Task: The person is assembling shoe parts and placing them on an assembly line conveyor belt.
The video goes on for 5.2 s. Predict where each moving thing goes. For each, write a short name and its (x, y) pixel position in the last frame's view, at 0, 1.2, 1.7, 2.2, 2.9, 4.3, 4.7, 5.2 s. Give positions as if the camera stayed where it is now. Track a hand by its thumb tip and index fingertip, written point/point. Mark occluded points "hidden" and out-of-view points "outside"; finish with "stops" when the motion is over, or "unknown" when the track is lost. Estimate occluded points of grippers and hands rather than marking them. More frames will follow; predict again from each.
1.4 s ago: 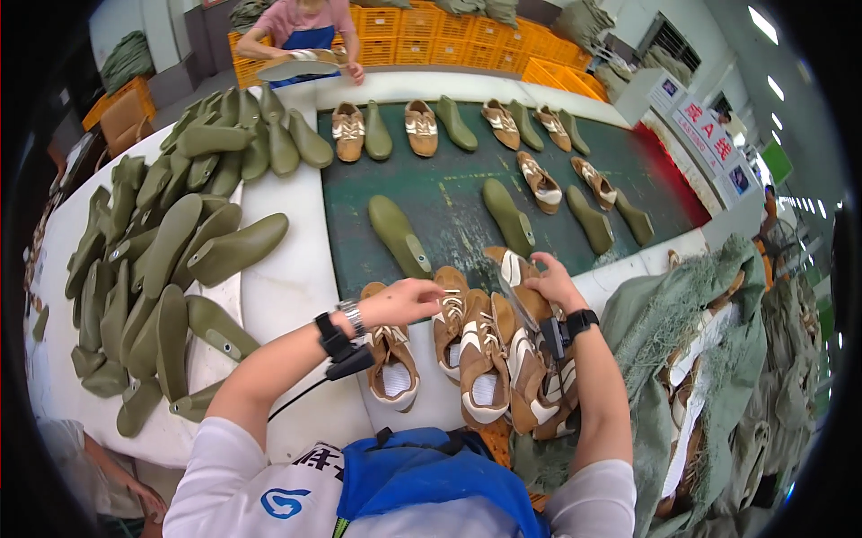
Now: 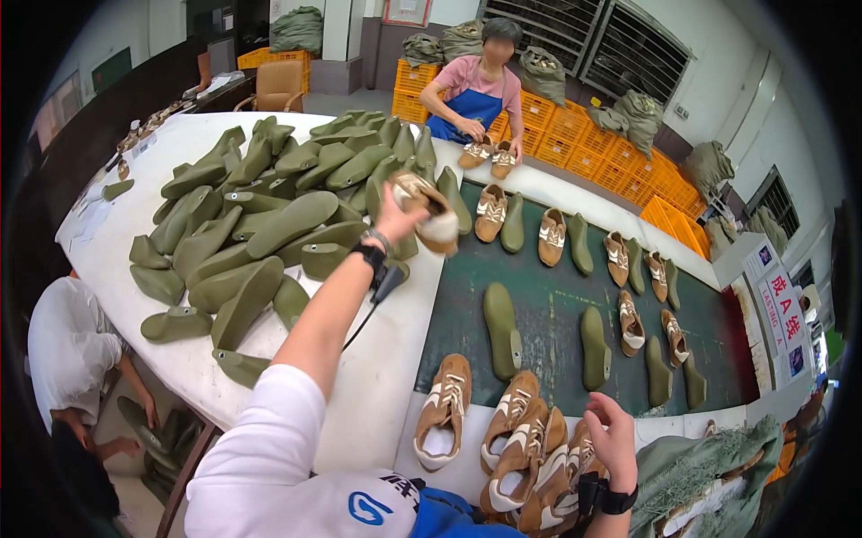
brown sneaker upper: (424, 213) (488, 162) stops
brown sneaker upper: hidden (694, 437) (589, 375) (583, 364) (578, 359) (574, 295) (584, 304) (584, 304)
green plastic shoe last: (502, 330) (502, 330) (502, 330) (502, 330) (502, 330) (502, 330) (542, 322) (554, 354)
left hand: (424, 214)/(388, 183) (550, 456)/(566, 447) (559, 366)/(569, 333) (554, 368)/(568, 329) (540, 372)/(554, 372) (439, 407)/(450, 391) (439, 425)/(446, 390) (425, 429)/(445, 392)
right hand: (589, 416)/(594, 397) (697, 452)/(711, 441) (600, 392)/(641, 352) (589, 389)/(600, 355) (585, 387)/(588, 376) (564, 333)/(575, 321) (524, 359)/(537, 338) (583, 430)/(589, 424)

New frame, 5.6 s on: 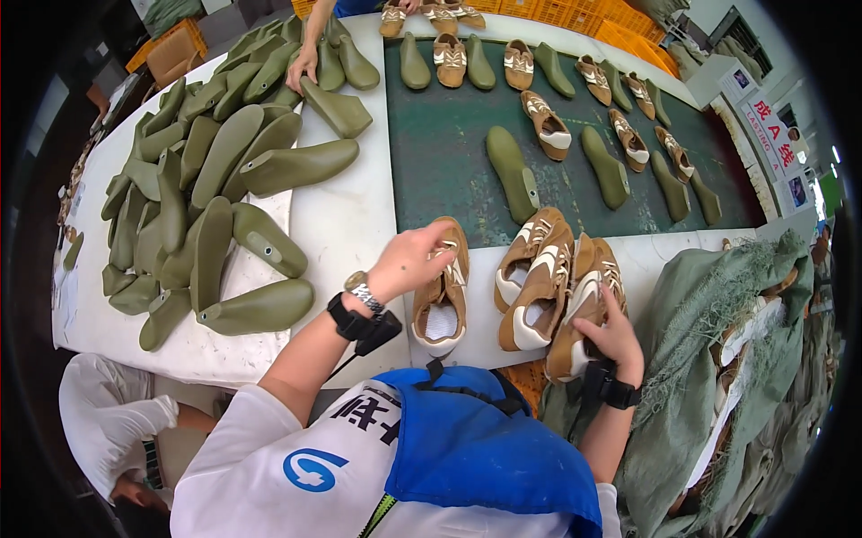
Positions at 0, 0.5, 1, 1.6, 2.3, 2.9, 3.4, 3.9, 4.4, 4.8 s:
brown sneaker upper: (586, 309) (583, 245) (563, 256) (546, 240) (506, 196) (482, 119) (496, 123) stops
brown sneaker upper: hidden hidden hidden hidden hidden hidden hidden (721, 421) (755, 466) (724, 301)
green plastic shoe last: (512, 172) (512, 172) (512, 172) (512, 172) (512, 172) (512, 172) (530, 151) (554, 181) stops
left hand: (450, 255)/(449, 225) (580, 327)/(576, 244) (529, 281)/(551, 230) (487, 231)/(483, 183) (472, 211)/(483, 207) (441, 226)/(444, 207) (434, 289)/(433, 263) (514, 284)/(532, 260) (696, 452)/(703, 413) (630, 259)/(632, 241)
right hand: (579, 322)/(602, 285) (561, 337)/(608, 276) (590, 297)/(597, 266) (548, 308)/(526, 281) (545, 243)/(549, 220) (493, 155)/(493, 132) (529, 181)/(524, 163) (676, 459)/(700, 453) (637, 484)/(646, 485) (701, 460)/(711, 448)

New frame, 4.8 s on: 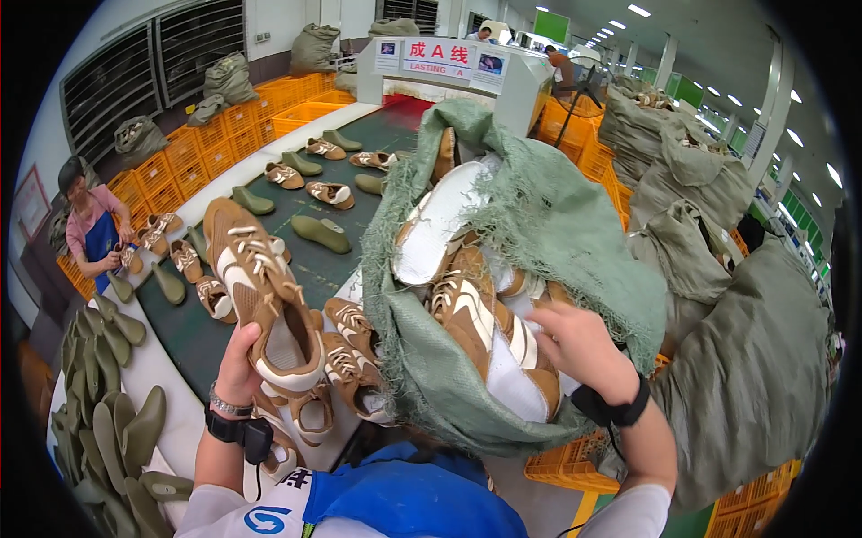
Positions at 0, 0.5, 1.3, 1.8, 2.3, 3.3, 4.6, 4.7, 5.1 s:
brown sneaker upper: (263, 293) (229, 359) (333, 373) (288, 388) stops
brown sneaker upper: hidden (480, 227) (548, 400) (352, 344) (322, 376) (328, 366) stops
brown sneaker upper: hidden hidden hidden hidden hidden (552, 296) (317, 291) (305, 295) (215, 305)
brown sneaker upper: hidden hidden hidden hidden hidden hidden (593, 261) (582, 252) (325, 225)
brown sneaker upper: (278, 363) (278, 363) (278, 363) (276, 366) (277, 414) (260, 416) stops
left hand: (253, 325)/(274, 304) (225, 384)/(253, 365) (321, 374)/(326, 368) (290, 404)/(282, 389) (308, 463)/(297, 453) (507, 364)/(510, 319) (285, 352)/(297, 302) (275, 356)/(287, 304) (221, 358)/(188, 327)
right hand: (539, 337)/(532, 321) (477, 269)/(456, 211) (562, 382)/(589, 338) (342, 334)/(338, 301) (326, 372)/(321, 344) (580, 338)/(566, 313) (628, 294)/(596, 279) (616, 291)/(579, 277) (277, 281)/(286, 283)

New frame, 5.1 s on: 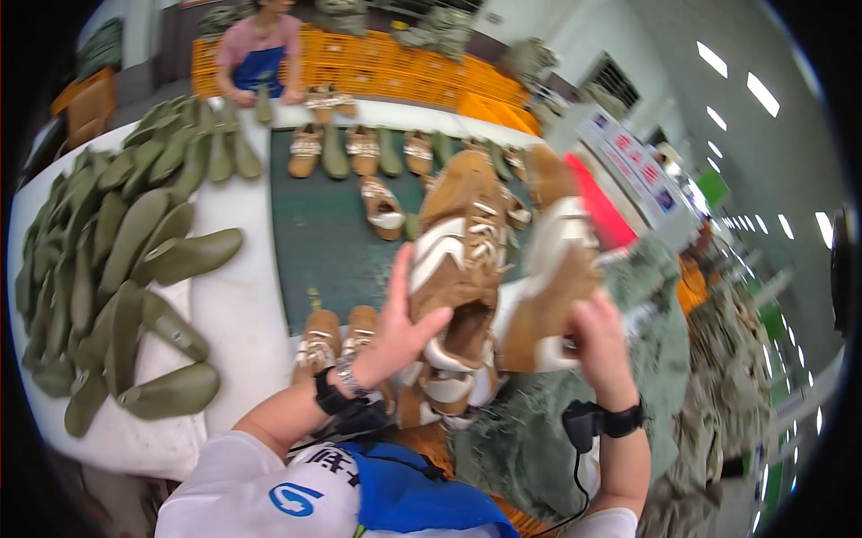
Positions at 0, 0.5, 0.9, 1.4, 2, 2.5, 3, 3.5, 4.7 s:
brown sneaker upper: (454, 356) (454, 356) (454, 356) (454, 356) (454, 356) (443, 339) (440, 314) (451, 321) (327, 222)
brown sneaker upper: (458, 256) (232, 214) (189, 164) (206, 177) (206, 177) (206, 177) (206, 177) (206, 177) hidden
brown sneaker upper: (552, 262) (176, 222) (179, 143) (235, 168) (235, 168) (235, 168) (235, 168) (235, 168) hidden
green plastic shoe last: (191, 256) (191, 256) (191, 256) (202, 255) (327, 241) (358, 247) (370, 251) stops
left hand: (448, 311)/(412, 248) (216, 224)/(217, 216) (178, 185)/(153, 167) (182, 275)/(181, 252) (320, 249)/(318, 244) (383, 273)/(381, 258) (425, 335)/(424, 306) (420, 343)/(424, 327) (325, 240)/(315, 215)
right hand: (572, 307)/(568, 310) (263, 280)/(250, 263) (382, 282)/(377, 269) (458, 338)/(456, 325) (467, 431)/(469, 418) (429, 403)/(453, 370) (407, 393)/(422, 382) (442, 357)/(440, 351) (459, 356)/(459, 345)

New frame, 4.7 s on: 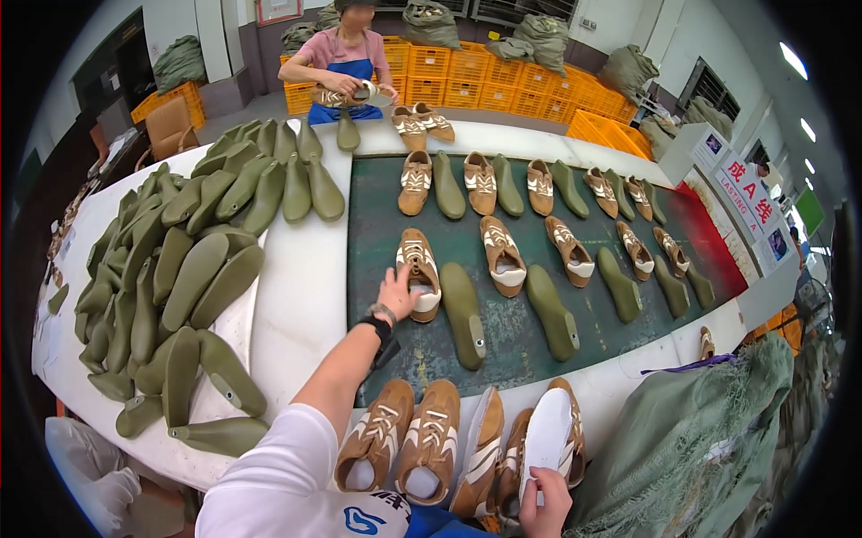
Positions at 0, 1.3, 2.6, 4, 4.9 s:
brown sneaker upper: (419, 273) (462, 299) stops
left hand: (416, 293)/(406, 264) (566, 524)/(599, 521) (381, 451)/(386, 421) outside (627, 471)/(642, 446)

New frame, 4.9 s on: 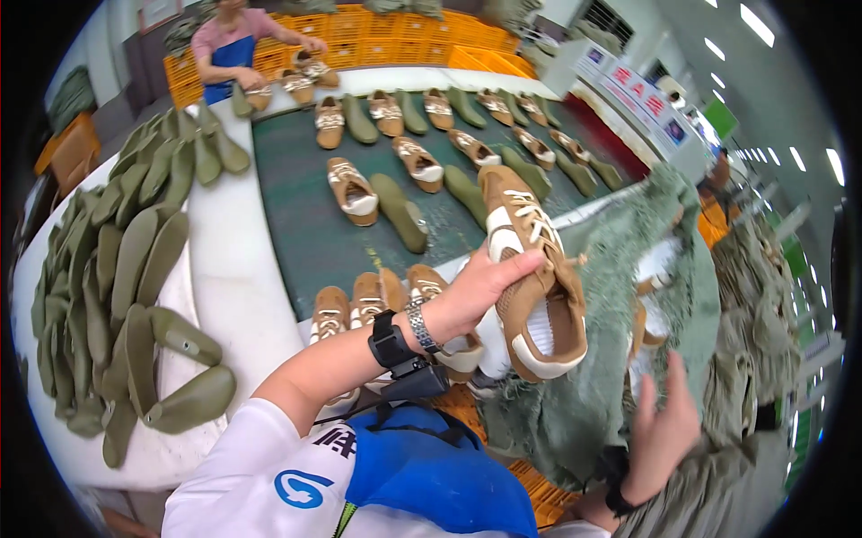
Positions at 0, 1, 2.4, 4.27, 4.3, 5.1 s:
brown sneaker upper: (532, 269) (194, 185) stops
brown sneaker upper: hidden hidden (443, 474) (506, 304) (478, 292) (328, 301)
left hand: (535, 251)/(544, 240) (465, 416)/(488, 399) (453, 456)/(457, 454) (454, 343)/(434, 273) (449, 363)/(433, 294) (315, 340)/(304, 315)
right hand: (649, 383)/(673, 359) (522, 449)/(526, 431) outside (482, 440)/(497, 428) (459, 424)/(472, 413) (358, 321)/(338, 308)

